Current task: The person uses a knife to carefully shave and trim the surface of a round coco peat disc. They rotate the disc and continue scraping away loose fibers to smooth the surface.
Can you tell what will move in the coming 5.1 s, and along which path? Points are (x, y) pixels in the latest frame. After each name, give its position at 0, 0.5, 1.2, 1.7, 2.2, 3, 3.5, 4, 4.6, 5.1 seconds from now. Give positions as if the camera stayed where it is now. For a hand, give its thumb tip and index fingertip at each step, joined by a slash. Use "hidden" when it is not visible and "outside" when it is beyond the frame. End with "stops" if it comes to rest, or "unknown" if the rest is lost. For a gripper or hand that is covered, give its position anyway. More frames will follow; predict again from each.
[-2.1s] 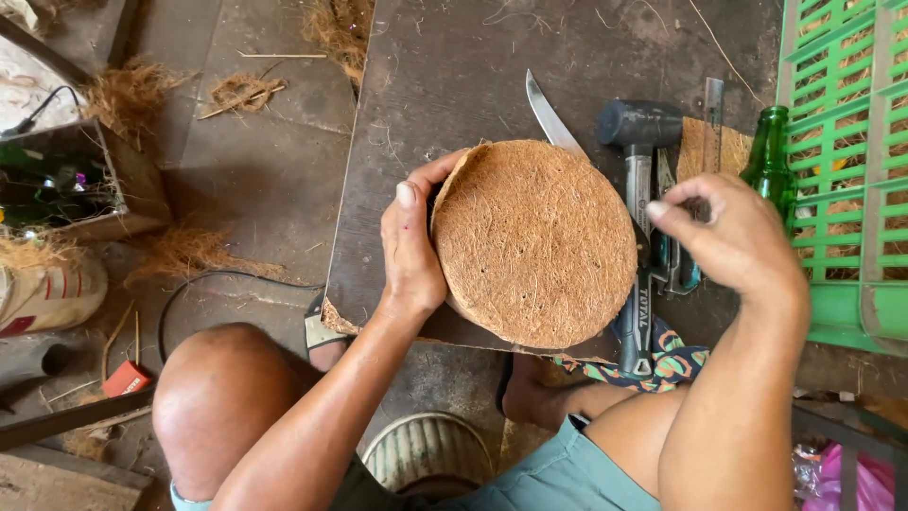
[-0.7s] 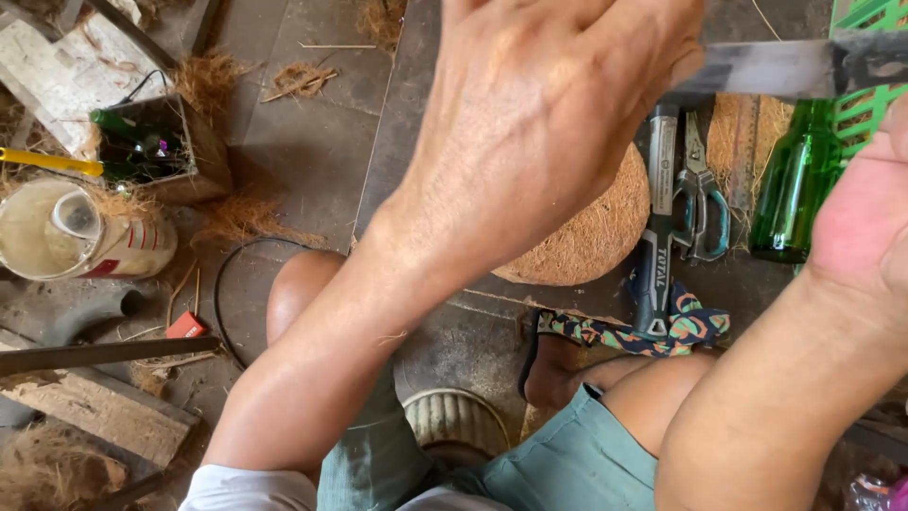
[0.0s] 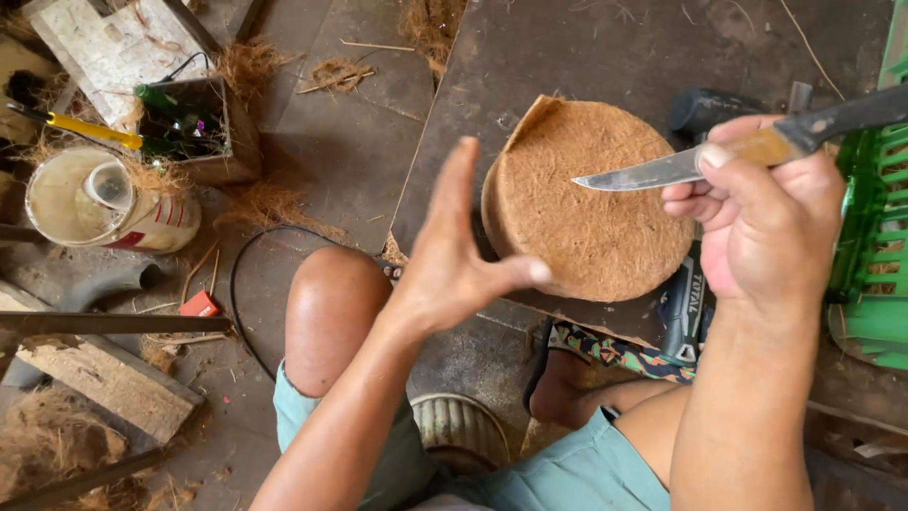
black-handled knife: (752, 150) (672, 143) (661, 119) (699, 110) (686, 104) (680, 98) (727, 92) (722, 29) (694, 3) outside
left hand: (551, 275)/(467, 143) (562, 244)/(499, 140) (495, 202)/(503, 152) (495, 200)/(502, 149) (492, 199)/(501, 149) (496, 207)/(506, 153) (499, 205)/(511, 151) (482, 156)/(521, 136) (479, 164)/(519, 138) (478, 163)/(516, 137)
right hand: (711, 155)/(711, 140) (661, 149)/(656, 149) (615, 152)/(614, 147) (668, 135)/(669, 124) (637, 132)/(636, 126) (626, 126)/(627, 121) (675, 119)/(674, 114) (677, 69)/(675, 74) (647, 71)/(660, 49) (646, 53)/(668, 37)

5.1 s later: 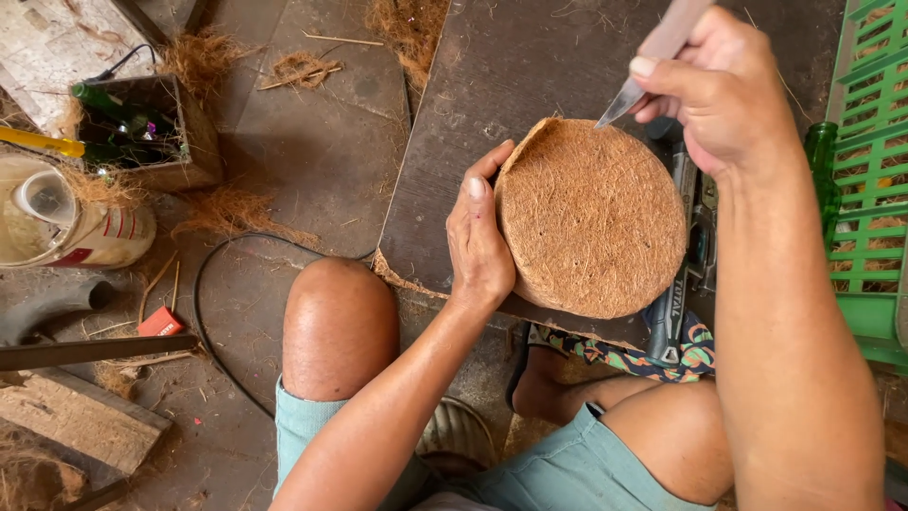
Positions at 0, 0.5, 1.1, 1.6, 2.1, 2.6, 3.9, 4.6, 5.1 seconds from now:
round brown coco fiber disc: (592, 217) (591, 216) (593, 217) (594, 217) (594, 218) (597, 228) (572, 190) stops
black-handled knife: (684, 14) (860, 166) (779, 158) (783, 158) (789, 173) (741, 184) (741, 180) (724, 162) (770, 169)
left hand: (474, 181)/(507, 150) (475, 182)/(502, 146) (480, 184)/(508, 150) (477, 184)/(507, 151) (478, 185)/(510, 151) (478, 180)/(526, 156) (587, 302)/(470, 191) (577, 303)/(474, 173) (566, 296)/(461, 168)
right hand: (633, 66)/(654, 50) (776, 170)/(784, 166) (688, 196)/(693, 195) (704, 190)/(708, 184) (712, 222)/(713, 214) (695, 246)/(686, 232) (667, 226)/(669, 215) (660, 216)/(662, 209) (685, 225)/(687, 209)

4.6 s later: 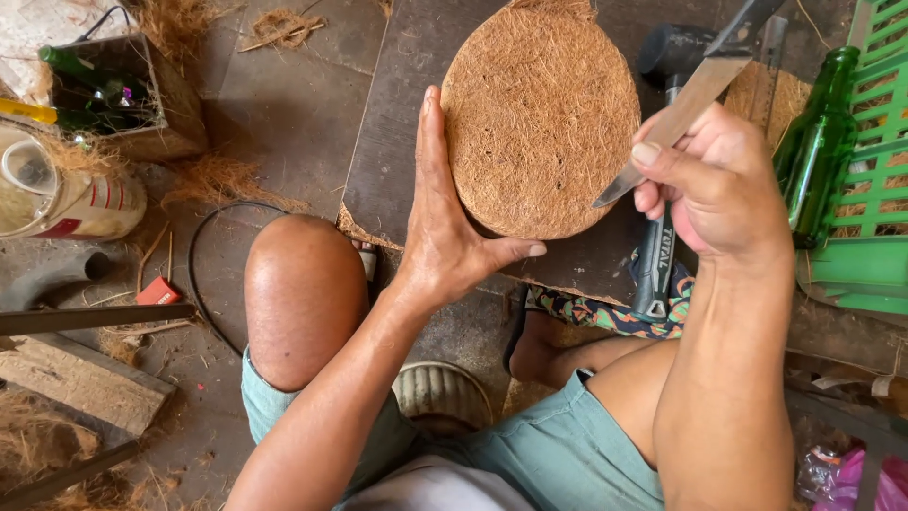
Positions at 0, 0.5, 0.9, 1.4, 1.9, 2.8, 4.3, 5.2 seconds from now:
black-handled knife: (709, 82) (758, 84) (713, 91) (699, 97) (717, 97) (687, 101) (684, 96) (703, 90)
left hand: (545, 249)/(427, 106) (535, 243)/(414, 102) (535, 241)/(425, 111) (535, 241)/(423, 110) (536, 238)/(426, 104) (546, 237)/(427, 112) (565, 234)/(446, 130) (556, 237)/(472, 152)
right hand: (637, 150)/(641, 145) (663, 158)/(667, 141) (626, 164)/(629, 152) (620, 161)/(624, 153) (614, 161)/(616, 158) (587, 152)/(601, 147) (584, 138)/(599, 130) (595, 135)/(615, 121)

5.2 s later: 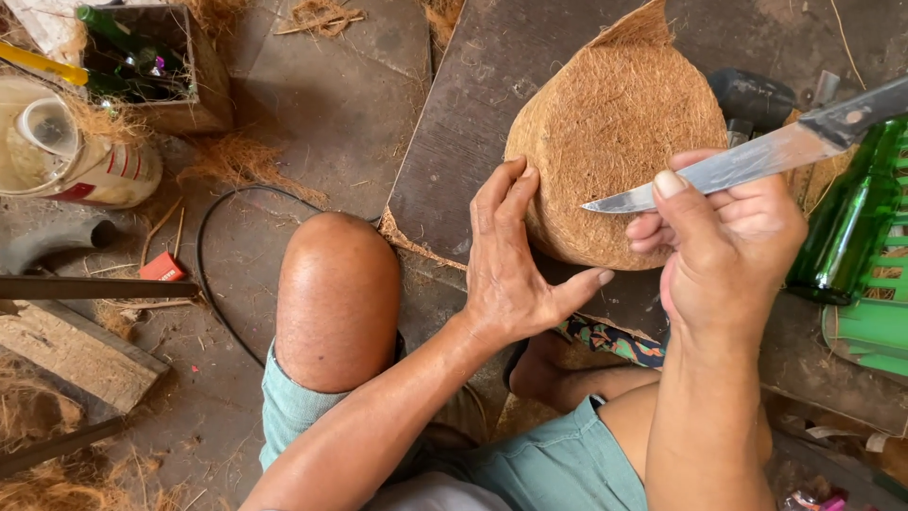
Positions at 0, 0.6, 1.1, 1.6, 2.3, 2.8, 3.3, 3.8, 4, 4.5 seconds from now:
round brown coco fiber disc: (619, 148) (624, 150) (618, 133) (612, 133) (612, 132) (612, 127) stops
black-handled knife: (785, 148) (790, 142) (879, 137) (819, 127) (804, 137) (831, 139) (780, 137) (837, 130) (807, 125) (823, 135)
left hand: (607, 272)/(535, 177) (614, 277)/(540, 184) (566, 252)/(500, 149) (621, 255)/(499, 151) (618, 252)/(500, 140) (605, 250)/(500, 118) (606, 247)/(497, 117) (603, 249)/(498, 111) (605, 244)/(498, 111) (573, 244)/(499, 93)
right hand: (664, 177)/(682, 164) (680, 180)/(698, 161) (767, 178)/(758, 173) (718, 169)/(729, 166) (720, 170)/(725, 176) (725, 180)/(732, 185) (685, 185)/(697, 190) (732, 172)/(744, 178) (713, 170)/(728, 169) (728, 176)/(737, 170)

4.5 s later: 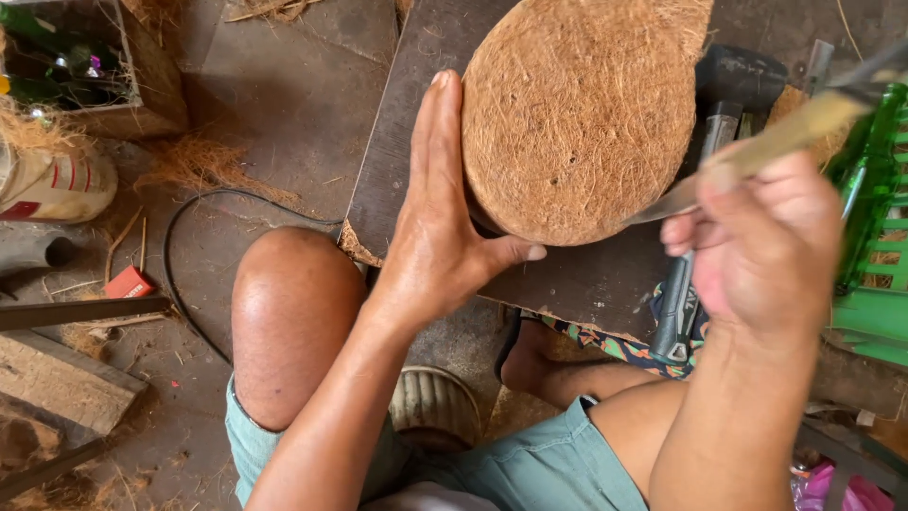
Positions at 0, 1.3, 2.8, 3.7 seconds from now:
black-handled knife: (816, 121) (839, 108) (840, 114) (842, 116)
left hand: (544, 249)/(447, 86) (573, 237)/(428, 101) (556, 237)/(428, 89) (557, 236)/(438, 90)
right hand: (709, 171)/(720, 161) (715, 151)/(731, 154) (738, 139)/(752, 146) (736, 136)/(743, 145)

